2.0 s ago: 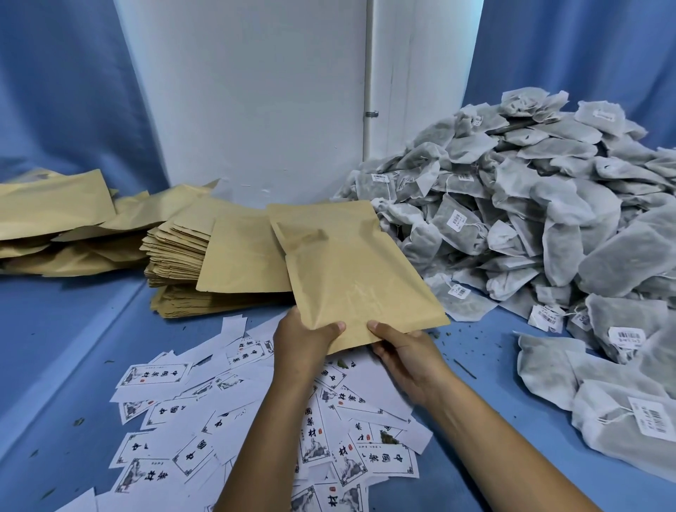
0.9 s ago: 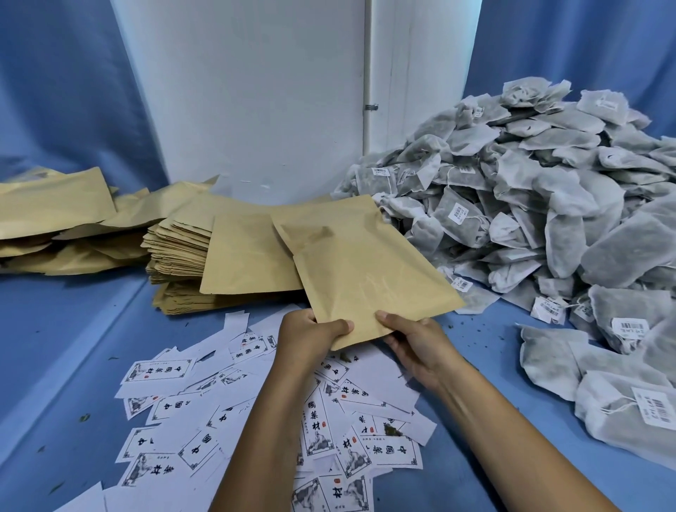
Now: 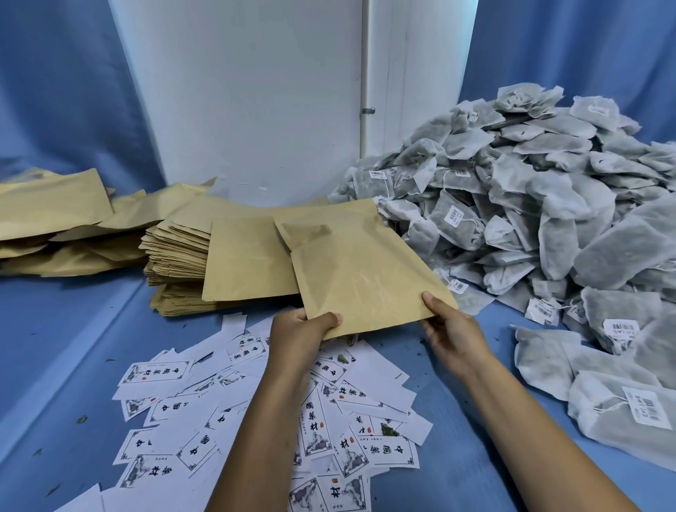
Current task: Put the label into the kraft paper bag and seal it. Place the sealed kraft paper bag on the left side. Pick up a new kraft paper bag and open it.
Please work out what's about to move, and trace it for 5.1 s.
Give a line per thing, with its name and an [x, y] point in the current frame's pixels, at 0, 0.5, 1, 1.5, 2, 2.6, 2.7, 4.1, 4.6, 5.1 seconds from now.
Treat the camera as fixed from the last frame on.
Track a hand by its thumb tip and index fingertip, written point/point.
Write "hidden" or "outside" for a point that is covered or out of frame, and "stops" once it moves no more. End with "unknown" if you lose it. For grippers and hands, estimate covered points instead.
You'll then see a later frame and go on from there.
kraft paper bag: [359, 269] [348, 265] [327, 222] [131, 212] [14, 280] stops
kraft paper bag: [249, 261] [249, 261] [249, 261] [249, 261] [322, 264] [223, 210] [229, 246] [288, 338] [282, 295] [276, 346]
left hand: [337, 317]/[334, 311] [322, 310]/[322, 308] [266, 275]/[267, 266] outside/[13, 300] [75, 363]/[84, 373] [181, 232]/[178, 197] [265, 292]/[256, 257] [366, 309]/[361, 328] [392, 319]/[394, 326] [364, 307]/[368, 318]
right hand: [421, 298]/[424, 297] [406, 304]/[404, 307] [382, 271]/[377, 261] [108, 251]/[102, 251] [257, 315]/[264, 274] [163, 237]/[132, 229] [248, 258]/[219, 261] [388, 326]/[387, 333] [383, 320]/[379, 332] [368, 348]/[355, 351]

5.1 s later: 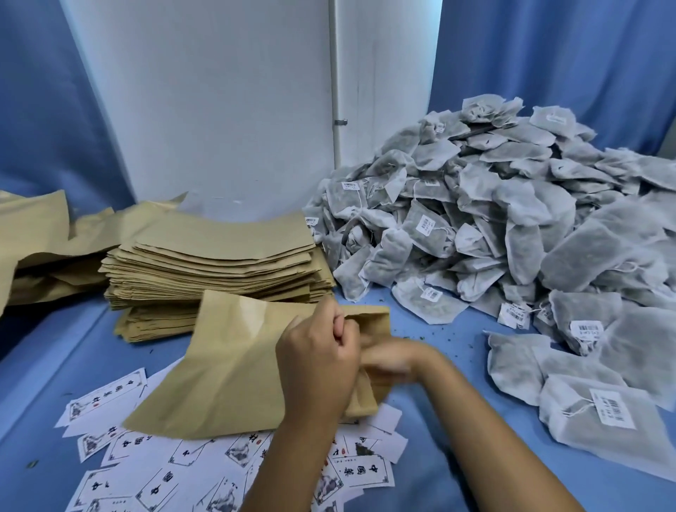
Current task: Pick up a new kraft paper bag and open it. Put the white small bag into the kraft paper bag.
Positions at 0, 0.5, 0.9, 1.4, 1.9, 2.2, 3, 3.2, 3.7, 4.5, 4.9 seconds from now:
kraft paper bag: [248, 367] [263, 361] [259, 360] [252, 362] [243, 358] [292, 336] [267, 346] [268, 349] [261, 349] [227, 367] [257, 364]
small white mesh sachet: [429, 300] [419, 293] [465, 265] [403, 327] [375, 348] hidden hidden hidden hidden hidden hidden
small white mesh sachet: [524, 251] [524, 251] [524, 251] [524, 251] [524, 251] [524, 251] [458, 301] [432, 320] [402, 300] hidden hidden
small white mesh sachet: [517, 365] [517, 365] [517, 365] [517, 365] [517, 365] [517, 365] [517, 365] [517, 365] [517, 365] [517, 365] [471, 378]
left hand: [332, 325]/[334, 337] [345, 336]/[340, 350] [340, 337]/[338, 349] [335, 336]/[331, 348] [329, 327]/[326, 342] [357, 330]/[354, 345] [329, 328]/[327, 346] [329, 328]/[326, 347] [325, 327]/[323, 346] [358, 331]/[352, 348] [338, 328]/[335, 344]
right hand: [342, 364]/[329, 368] [422, 311]/[441, 296] [469, 281]/[473, 289] [409, 331]/[406, 321] [367, 345]/[367, 342] [342, 321]/[347, 343] [447, 319]/[474, 338] [426, 333]/[443, 335] [395, 339]/[390, 298] [346, 355]/[348, 363] [442, 371]/[454, 339]

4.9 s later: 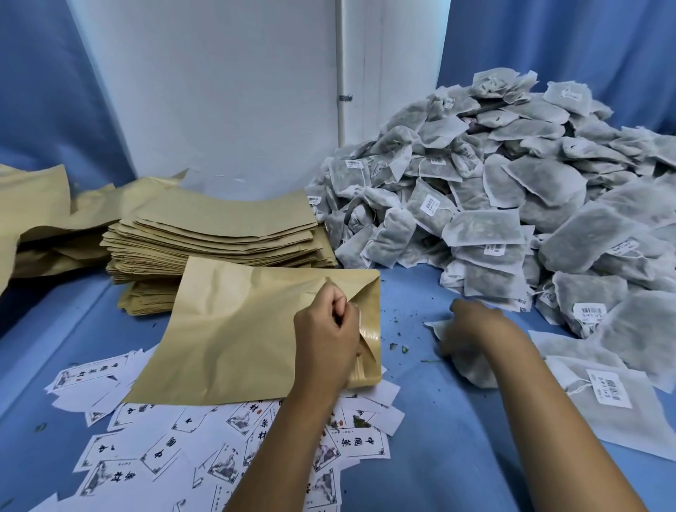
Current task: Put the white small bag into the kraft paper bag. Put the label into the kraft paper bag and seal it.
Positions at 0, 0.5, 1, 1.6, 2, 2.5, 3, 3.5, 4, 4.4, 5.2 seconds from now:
kraft paper bag: [254, 333] [218, 373] [215, 340] [216, 344] [218, 344] [245, 382] [248, 380] [295, 256] [334, 268] [328, 267] [335, 268]
small white mesh sachet: [470, 357] [351, 291] hidden hidden hidden hidden hidden hidden hidden hidden hidden
white paper label: hidden hidden hidden [370, 392] [385, 280] hidden hidden hidden hidden hidden hidden
left hand: [338, 304]/[334, 319] [317, 294]/[316, 306] [344, 293]/[345, 283] [295, 285]/[290, 273] [300, 289]/[304, 262] [361, 303]/[389, 293] [382, 305]/[371, 259] [411, 340]/[401, 286] [347, 324]/[337, 320] [331, 322]/[322, 310] [337, 326]/[331, 313]
right hand: [441, 350]/[455, 319] [341, 292]/[361, 301] [345, 333]/[343, 348] [347, 397]/[361, 370] [375, 282]/[372, 277] [373, 313]/[375, 351] [361, 305]/[350, 315] [409, 261]/[386, 259] [408, 279]/[404, 277] [409, 286]/[413, 290] [414, 281]/[419, 287]

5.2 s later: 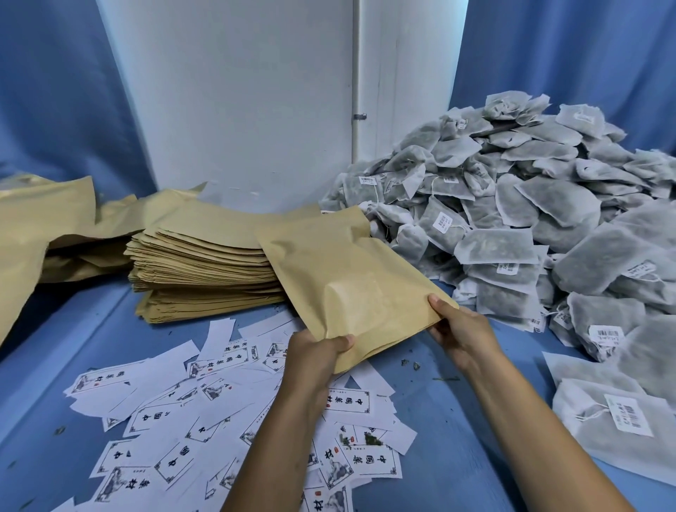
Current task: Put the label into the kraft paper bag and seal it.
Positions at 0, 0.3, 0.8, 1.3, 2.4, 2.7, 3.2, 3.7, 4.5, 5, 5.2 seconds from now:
kraft paper bag: [349, 283] [337, 284] [340, 283] [344, 285] [349, 278] [348, 278] [349, 279] [356, 281] [354, 280] [363, 288] [359, 280]
left hand: [351, 340]/[345, 328] [337, 339]/[330, 326] [342, 340]/[334, 326] [344, 340]/[336, 326] [352, 335]/[350, 340] [353, 340]/[348, 357] [357, 340]/[349, 359] [356, 339]/[341, 360] [361, 340]/[346, 358] [367, 353]/[347, 368] [359, 349]/[356, 360]
right hand: [427, 297]/[432, 304] [423, 306]/[422, 309] [403, 312]/[405, 312] [393, 316]/[398, 313] [367, 329]/[366, 328] [364, 334]/[364, 332] [362, 337]/[363, 334] [382, 319]/[388, 320] [401, 307]/[407, 310] [441, 301]/[445, 301] [441, 305]/[441, 305]

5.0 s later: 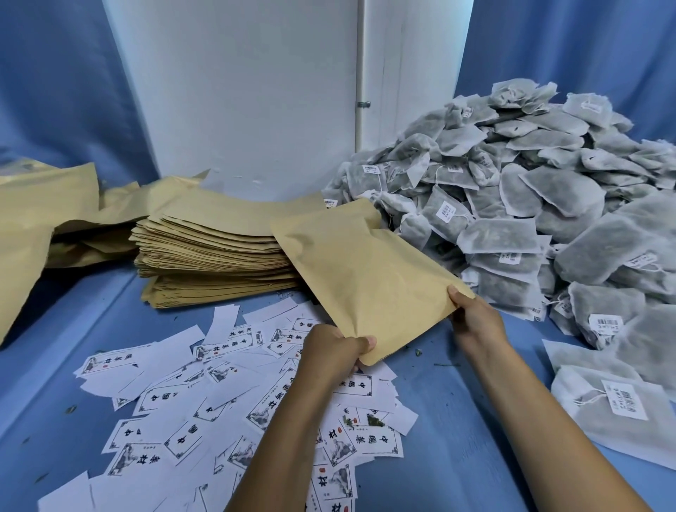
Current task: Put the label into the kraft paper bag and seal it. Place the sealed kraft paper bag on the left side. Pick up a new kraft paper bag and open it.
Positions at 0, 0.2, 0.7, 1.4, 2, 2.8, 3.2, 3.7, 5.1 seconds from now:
kraft paper bag: [364, 277] [361, 269] [342, 220] [19, 216] [18, 248] stops
kraft paper bag with window strip: [238, 213] [238, 213] [238, 213] [238, 213] [241, 216] [142, 225] [263, 306] [302, 361] [298, 365]
left hand: [369, 338]/[350, 352] [362, 334]/[359, 345] [303, 295]/[304, 283] outside [102, 304]/[103, 293] [129, 249]/[123, 216] [375, 316]/[359, 274] [416, 327]/[388, 311] [401, 334]/[397, 355]
right hand: [443, 289]/[447, 289] [443, 293]/[443, 293] [411, 285]/[413, 271] [69, 268]/[81, 250] [166, 230]/[199, 223] [159, 291]/[145, 263] [347, 286]/[337, 285] [403, 309]/[400, 326] [407, 341]/[386, 338]

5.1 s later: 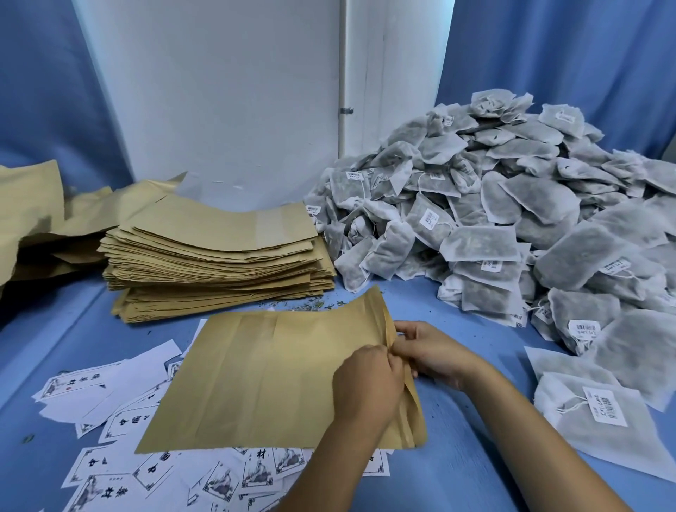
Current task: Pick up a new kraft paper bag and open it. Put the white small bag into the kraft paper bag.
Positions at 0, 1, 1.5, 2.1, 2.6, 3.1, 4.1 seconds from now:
kraft paper bag with window strip: [280, 380] [279, 346] [294, 362] [388, 281] [313, 376] [300, 358] [328, 346]
left hand: [386, 344]/[382, 366] [409, 339]/[409, 363] [424, 347]/[416, 334] [437, 390]/[419, 367] [431, 296]/[421, 301] [401, 314]/[396, 343] [421, 314]/[402, 338]

